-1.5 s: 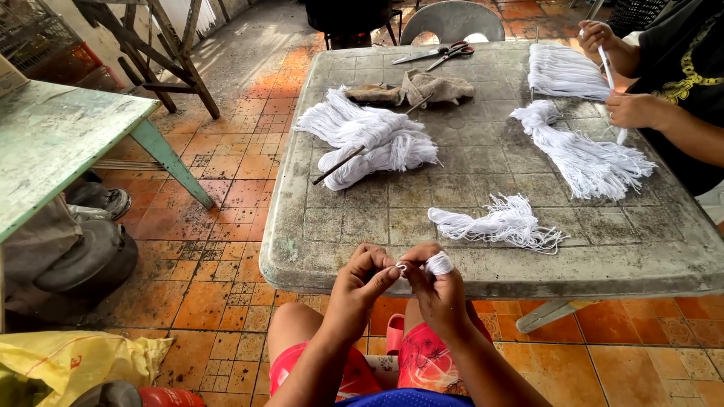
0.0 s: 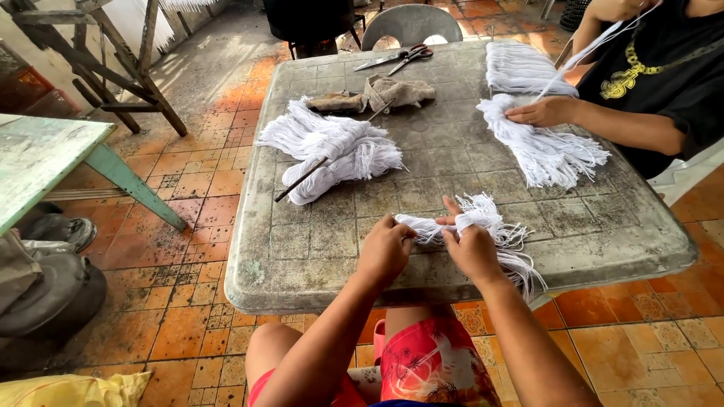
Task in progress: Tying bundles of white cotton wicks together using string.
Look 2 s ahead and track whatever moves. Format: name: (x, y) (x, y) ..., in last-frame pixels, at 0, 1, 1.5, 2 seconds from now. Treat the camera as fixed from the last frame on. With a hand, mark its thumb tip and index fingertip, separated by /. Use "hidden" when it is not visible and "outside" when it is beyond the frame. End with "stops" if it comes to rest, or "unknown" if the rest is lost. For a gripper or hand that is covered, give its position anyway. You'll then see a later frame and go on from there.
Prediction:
small bundle of white cotton wicks: (496, 249) (484, 247) (403, 271) (427, 260)
left hand: (410, 239)/(413, 236) (194, 203)/(195, 220) (316, 225)/(312, 228) (261, 244)/(261, 240)
right hand: (446, 232)/(445, 196) (434, 225)/(438, 214) (377, 240)/(377, 241) (409, 218)/(411, 222)

